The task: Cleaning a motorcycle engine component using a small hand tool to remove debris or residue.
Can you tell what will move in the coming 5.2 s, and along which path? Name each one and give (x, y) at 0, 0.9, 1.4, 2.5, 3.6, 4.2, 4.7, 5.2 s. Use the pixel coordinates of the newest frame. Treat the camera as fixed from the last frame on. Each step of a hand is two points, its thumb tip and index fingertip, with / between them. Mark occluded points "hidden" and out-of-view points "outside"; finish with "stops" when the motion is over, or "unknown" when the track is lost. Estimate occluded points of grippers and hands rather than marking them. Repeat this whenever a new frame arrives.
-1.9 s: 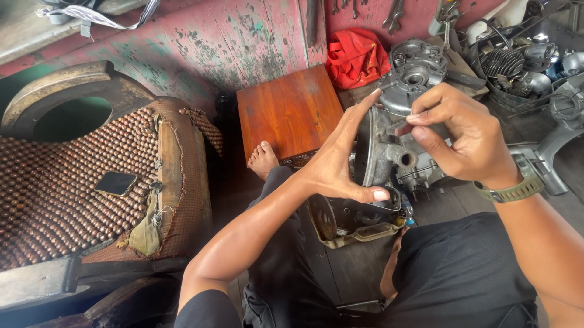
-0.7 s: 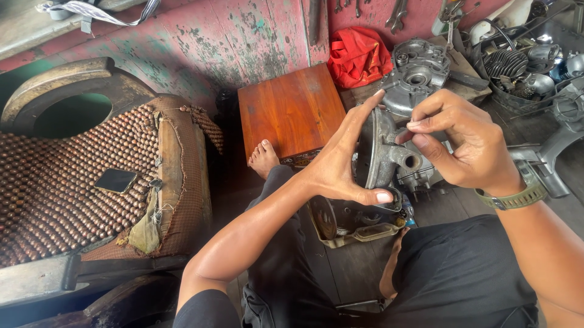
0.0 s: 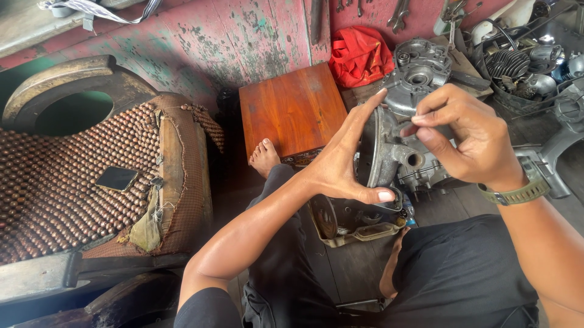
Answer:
gray metal engine cover: (388, 154) (390, 158) (390, 161) (387, 162) (386, 161) (384, 161) (380, 159) (385, 166)
left hand: (392, 197)/(381, 92) (392, 202)/(385, 96) (392, 205)/(386, 97) (390, 205)/(386, 98) (387, 207)/(386, 99) (384, 208)/(384, 99) (382, 205)/(380, 96) (383, 212)/(387, 104)
right hand: (421, 130)/(418, 124) (417, 134)/(416, 130) (420, 131)/(418, 125) (416, 137)/(418, 132) (418, 133)/(419, 126) (413, 139)/(417, 134) (417, 130)/(416, 122) (415, 137)/(417, 130)

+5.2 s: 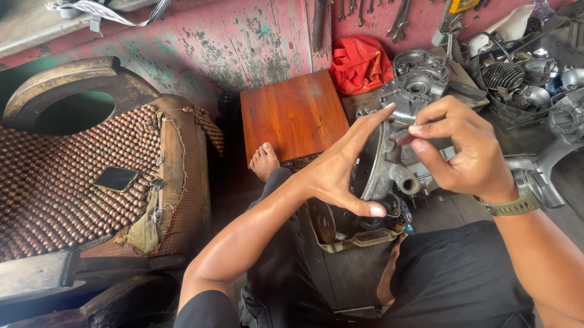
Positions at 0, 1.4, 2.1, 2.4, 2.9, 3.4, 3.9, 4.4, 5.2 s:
small red-handled scraping tool: (406, 139) (405, 146) (407, 145) (408, 146) (409, 142) (408, 144) (403, 153) (402, 145) (405, 141)
right hand: (416, 141)/(418, 134) (414, 147)/(414, 138) (414, 146)/(415, 138) (417, 147)/(415, 138) (418, 142)/(418, 133) (417, 144)/(416, 136) (413, 153)/(411, 144) (413, 146)/(414, 140) (415, 141)/(416, 136)

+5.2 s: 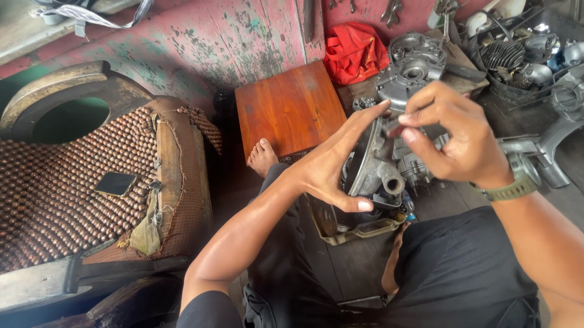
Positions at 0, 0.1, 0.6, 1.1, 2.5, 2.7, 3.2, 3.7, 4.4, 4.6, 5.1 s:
gray metal engine cover: (375, 164) (373, 164) (370, 168) (366, 155) (360, 135) (352, 126) (364, 141) (369, 150) (369, 148) (369, 149) (366, 145)
small red-handled scraping tool: (396, 131) (394, 137) (395, 137) (383, 125) (380, 118) (376, 104) (382, 119) (384, 129) (389, 128) stops
left hand: (373, 209)/(382, 107) (372, 210)/(382, 107) (367, 211)/(384, 108) (365, 196)/(377, 100) (358, 169)/(370, 82) (353, 162)/(360, 80) (360, 176)/(373, 92) (364, 187)/(382, 98) (366, 186)/(381, 95) stops
right hand: (407, 131)/(407, 125) (405, 137)/(404, 128) (406, 137)/(405, 129) (394, 127)/(392, 121) (390, 114)/(391, 116) (387, 101)/(391, 103) (391, 118)/(389, 115) (397, 130)/(398, 124) (399, 127)/(400, 123) stops

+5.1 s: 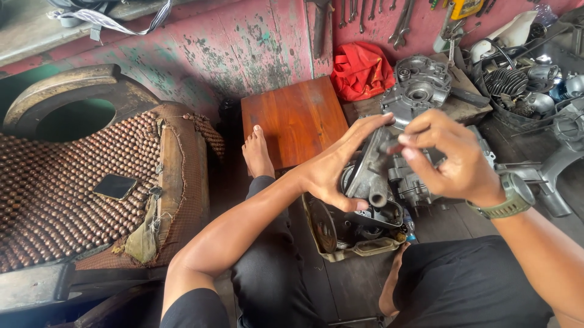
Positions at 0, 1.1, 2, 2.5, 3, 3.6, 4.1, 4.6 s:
small red-handled scraping tool: (396, 149) (390, 150) (395, 142) (396, 136) (390, 149) (387, 157) (393, 143) (410, 141)
right hand: (406, 149)/(407, 146) (402, 155)/(400, 148) (404, 150)/(406, 145) (407, 141)/(409, 134) (398, 150)/(398, 142) (399, 151)/(391, 145) (406, 135)/(397, 134) (402, 152)/(384, 154)

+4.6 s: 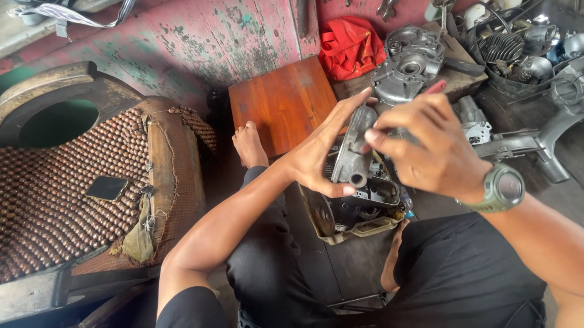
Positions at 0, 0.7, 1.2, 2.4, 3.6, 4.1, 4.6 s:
gray metal engine cover: (355, 148) (355, 146) (354, 146) (352, 163) (331, 153) (331, 152) (333, 156)
small red-handled scraping tool: (398, 120) (405, 101) (403, 104) (398, 109) (372, 111) (374, 105) (369, 111)
left hand: (356, 192)/(366, 93) (354, 191)/(364, 93) (354, 193)/(366, 92) (346, 207)/(363, 109) (331, 190)/(339, 109) (332, 188)/(338, 108) (335, 193)/(340, 113)
right hand: (390, 132)/(371, 136) (394, 116)/(382, 119) (387, 135)/(374, 133) (379, 141)/(372, 137) (363, 145)/(349, 142) (358, 138)/(354, 134) (359, 130)/(351, 130)

